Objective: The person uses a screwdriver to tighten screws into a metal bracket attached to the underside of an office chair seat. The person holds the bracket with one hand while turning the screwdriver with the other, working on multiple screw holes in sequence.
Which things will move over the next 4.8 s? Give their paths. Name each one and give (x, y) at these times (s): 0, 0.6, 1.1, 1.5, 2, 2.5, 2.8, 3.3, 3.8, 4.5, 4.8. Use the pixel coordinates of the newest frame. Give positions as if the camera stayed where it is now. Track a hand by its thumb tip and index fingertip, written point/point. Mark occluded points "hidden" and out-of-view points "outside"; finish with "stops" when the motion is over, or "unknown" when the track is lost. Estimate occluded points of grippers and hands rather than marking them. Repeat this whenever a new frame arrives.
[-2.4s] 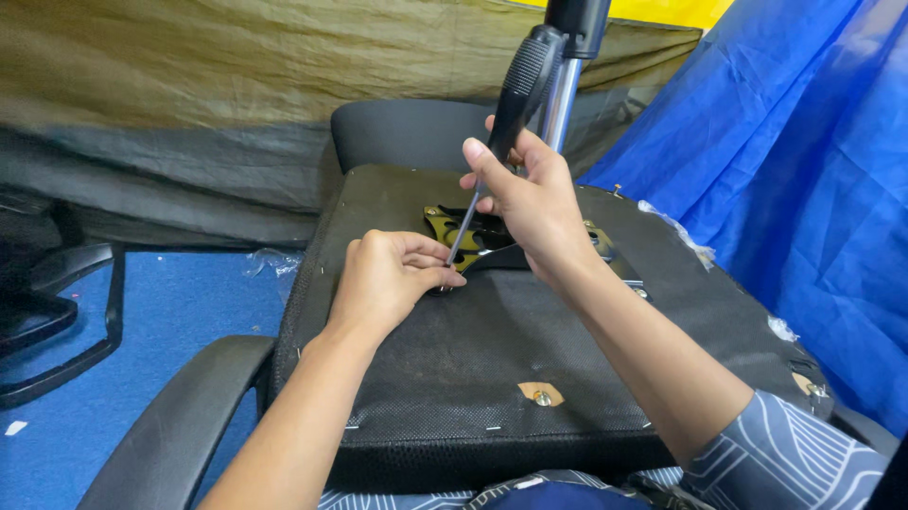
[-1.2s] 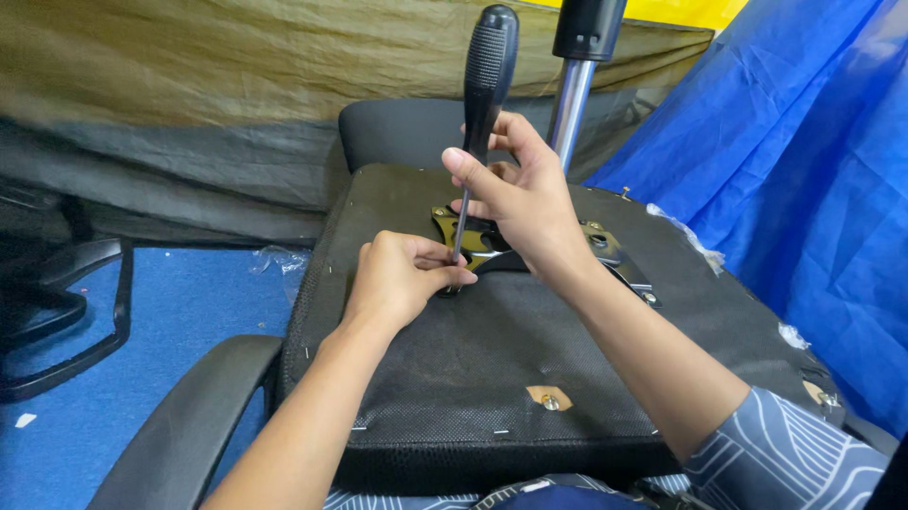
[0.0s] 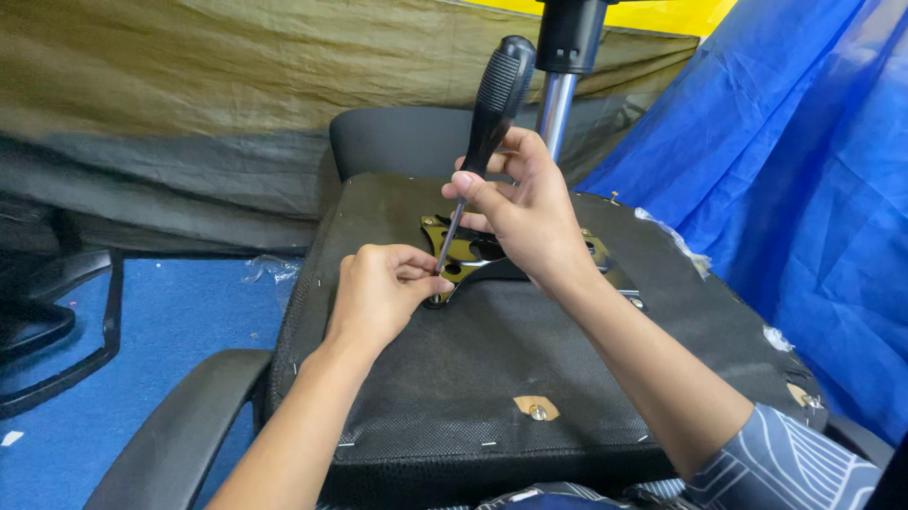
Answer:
black-handled screwdriver: (480, 153) (478, 149) (480, 150) (465, 151) (482, 155) (478, 152) (448, 147) (479, 146) (505, 155) (478, 149) (466, 149)
right hand: (461, 177)/(481, 141) (462, 175)/(472, 140) (464, 172)/(466, 142) (451, 179)/(452, 144) (454, 171)/(459, 155) (451, 152)/(451, 144) (435, 162)/(438, 137) (453, 165)/(459, 147) (475, 163)/(483, 151) (461, 170)/(494, 138) (458, 161)/(455, 135)

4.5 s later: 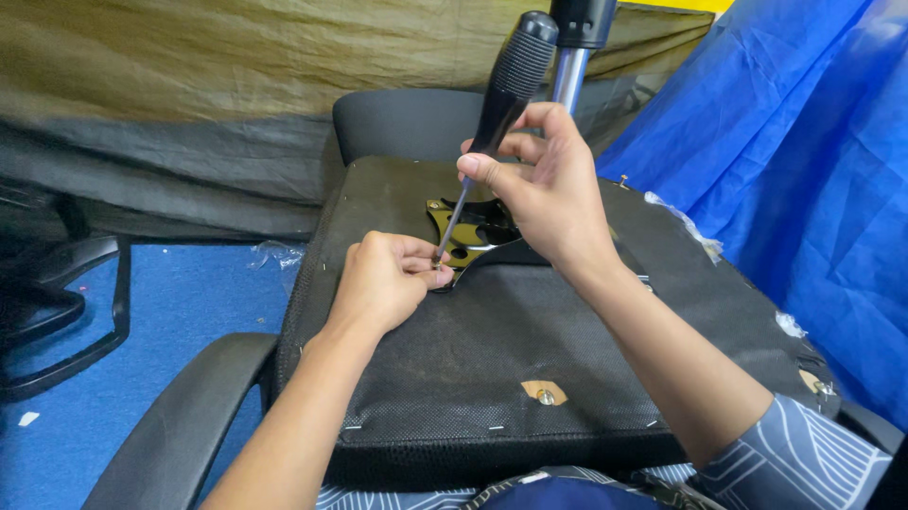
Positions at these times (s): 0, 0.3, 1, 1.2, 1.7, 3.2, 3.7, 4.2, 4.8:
black-handled screwdriver: (488, 139) (476, 138) (483, 135) (528, 126) (568, 166) (563, 231) (563, 230) (591, 244) (591, 247)
silver screw: (441, 278) (441, 275) (444, 280) (445, 278) (414, 231) (501, 273) stops
left hand: (447, 274)/(442, 256) (448, 276)/(438, 257) (446, 271)/(443, 251) (444, 271)/(446, 254) (419, 217)/(413, 211) (535, 397)/(548, 363) (548, 393)/(557, 365) (550, 398)/(560, 372) (549, 403)/(558, 373)
right hand: (470, 160)/(504, 127) (467, 150)/(464, 124) (491, 146)/(470, 129) (546, 130)/(516, 112) (583, 169)/(555, 155) (581, 240)/(533, 224) (583, 235)/(533, 221) (595, 272)/(569, 243) (603, 273)/(568, 233)

